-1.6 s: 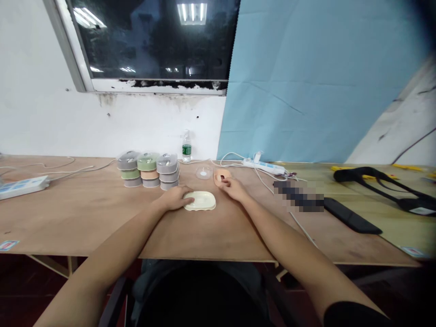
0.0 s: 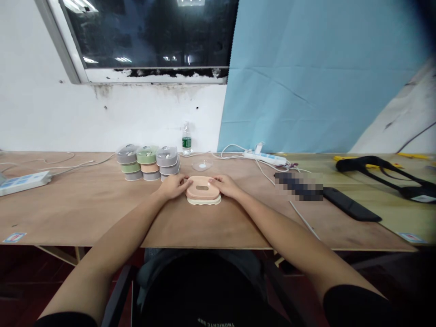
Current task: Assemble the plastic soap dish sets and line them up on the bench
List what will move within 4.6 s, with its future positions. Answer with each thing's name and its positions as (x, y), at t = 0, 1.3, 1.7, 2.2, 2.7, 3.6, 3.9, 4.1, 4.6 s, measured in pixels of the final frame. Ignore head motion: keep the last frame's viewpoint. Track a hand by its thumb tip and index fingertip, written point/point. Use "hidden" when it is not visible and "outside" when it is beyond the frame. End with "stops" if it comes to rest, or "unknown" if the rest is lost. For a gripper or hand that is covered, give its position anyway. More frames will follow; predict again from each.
clear soap dish lid: (202, 165) (204, 165) (212, 162) (197, 175) (198, 176) (199, 182) (198, 182) (198, 182) (200, 177)
left hand: (192, 181)/(190, 181) (190, 182)/(188, 186) (190, 182)/(188, 179) (192, 180)/(188, 167) (190, 176)/(184, 165) (192, 180)/(189, 186) (191, 178)/(188, 185) (189, 177)/(187, 185) (192, 184)/(190, 174)
right hand: (209, 180)/(209, 185) (202, 176)/(205, 172) (213, 163)/(217, 168) (214, 176)/(210, 181) (211, 176)/(213, 187) (211, 182)/(217, 190) (209, 182)/(217, 190) (209, 181)/(216, 190) (213, 176)/(213, 171)

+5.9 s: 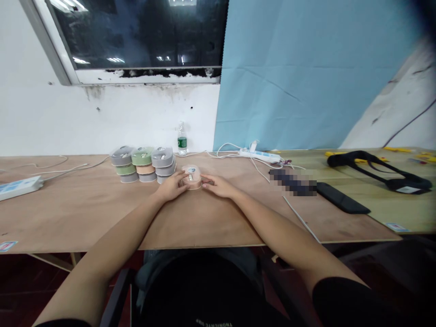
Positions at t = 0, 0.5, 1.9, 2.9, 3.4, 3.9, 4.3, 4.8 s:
clear soap dish lid: (191, 172) (190, 171) (186, 170) (195, 176) (207, 171) (209, 167) (205, 170) (200, 166)
left hand: (189, 186)/(189, 175) (187, 184)/(185, 174) (184, 184)/(186, 172) (197, 192)/(199, 176) (193, 189)/(191, 173) (192, 189)/(193, 180) stops
right hand: (204, 186)/(199, 175) (202, 189)/(199, 174) (201, 191)/(198, 183) (199, 192)/(197, 175) (217, 169)/(219, 175) (212, 175)/(215, 165) (213, 174)/(214, 172) (206, 171)/(203, 163)

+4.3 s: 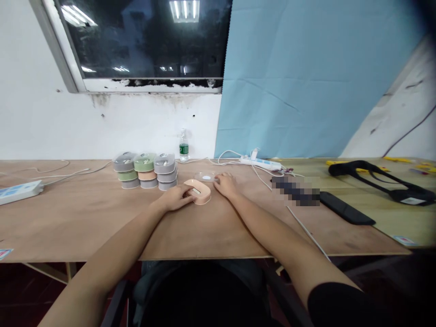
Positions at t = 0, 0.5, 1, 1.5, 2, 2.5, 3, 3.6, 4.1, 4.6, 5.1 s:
peach soap dish body: (198, 192) (197, 192) (197, 192) (198, 192) (198, 193) (198, 192) (198, 192) (193, 189) (219, 169) (221, 174) (219, 175)
clear soap dish lid: (206, 177) (202, 172) (201, 172) (199, 171) stops
left hand: (194, 198)/(195, 189) (194, 198)/(195, 189) (194, 198)/(195, 190) (194, 197)/(195, 190) (194, 198)/(195, 189) (194, 198)/(195, 189) (194, 199)/(195, 188) (195, 204)/(189, 179) (194, 205)/(193, 183) (194, 204)/(193, 187) (194, 204)/(192, 188)
right hand: (214, 182)/(215, 179) (208, 178)/(204, 170) (208, 177)/(208, 174) (204, 182)/(202, 177) (202, 181)/(200, 173) (200, 178)/(202, 170) (199, 179)/(201, 169) (198, 202)/(195, 191) (233, 164)/(227, 169) (234, 171)/(232, 175) (228, 180)/(227, 179)

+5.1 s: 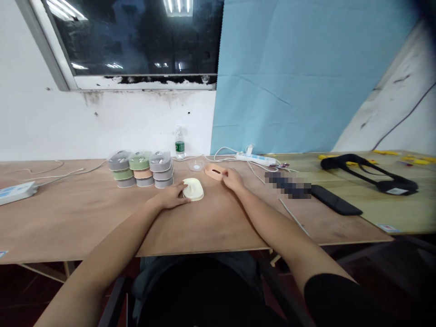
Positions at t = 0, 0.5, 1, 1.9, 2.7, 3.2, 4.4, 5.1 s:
cream soap dish base: (193, 189) (193, 189) (193, 190) (193, 189) (208, 172) (233, 169) (233, 168) (228, 168)
left hand: (190, 201)/(189, 185) (190, 201)/(189, 186) (190, 201)/(189, 186) (190, 201)/(189, 188) (188, 192)/(189, 182) (186, 190)/(187, 182) (173, 174)/(172, 165) (165, 173)/(155, 157)
right hand: (224, 176)/(223, 175) (215, 177)/(214, 168) (212, 177)/(210, 167) (208, 178)/(205, 171) (216, 162)/(214, 169) (242, 164)/(241, 167) (239, 169)/(247, 168) (233, 168)/(233, 171)

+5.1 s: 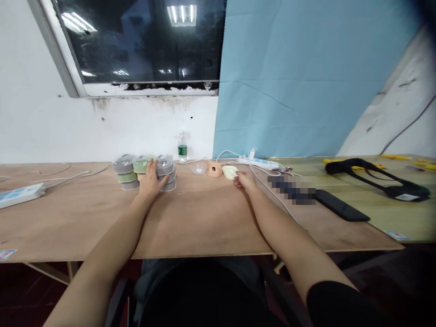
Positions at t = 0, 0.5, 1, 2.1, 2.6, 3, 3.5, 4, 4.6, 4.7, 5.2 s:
gray soap dish body: (164, 166) (172, 167) (199, 191) (192, 195) (194, 194) (194, 195) (194, 194) (193, 193) (189, 182) stops
clear soap dish lid: (164, 160) (172, 161) (199, 184) (185, 174) (199, 164) (197, 169) stops
left hand: (167, 176)/(158, 160) (172, 179)/(163, 162) (189, 203)/(189, 182) (178, 173)/(177, 179) (193, 195)/(191, 187) (192, 195)/(191, 188) (192, 194)/(192, 188) (192, 206)/(189, 182) (184, 183)/(180, 171) stops
right hand: (235, 172)/(235, 174) (233, 173)/(234, 175) (204, 183)/(203, 176) (201, 183)/(195, 179) (203, 168)/(201, 165) (201, 172)/(199, 166) (201, 177)/(200, 169) (199, 179)/(198, 180) (197, 184)/(197, 172) (196, 186)/(196, 173) (194, 194)/(195, 173)

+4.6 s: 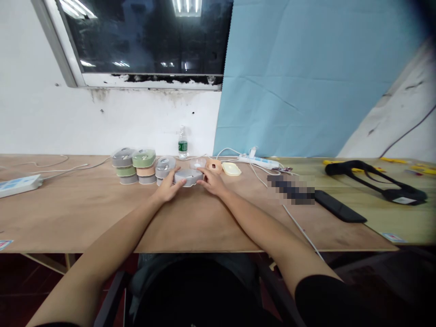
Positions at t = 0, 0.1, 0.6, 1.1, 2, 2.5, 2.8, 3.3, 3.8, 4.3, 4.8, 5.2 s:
gray soap dish body: (189, 178) (189, 178) (188, 179) (191, 167) (223, 156) (218, 160) (216, 162) (215, 162) stops
cream soap dish base: (189, 186) (189, 186) (186, 191) (197, 179) (196, 189) stops
left hand: (184, 180)/(180, 167) (184, 179)/(181, 168) (184, 179)/(180, 167) (188, 186)/(175, 162) (187, 194)/(191, 187) stops
right hand: (197, 181)/(197, 168) (196, 182)/(196, 169) (194, 191)/(195, 169) (201, 173)/(202, 169) (225, 158)/(221, 165) unknown

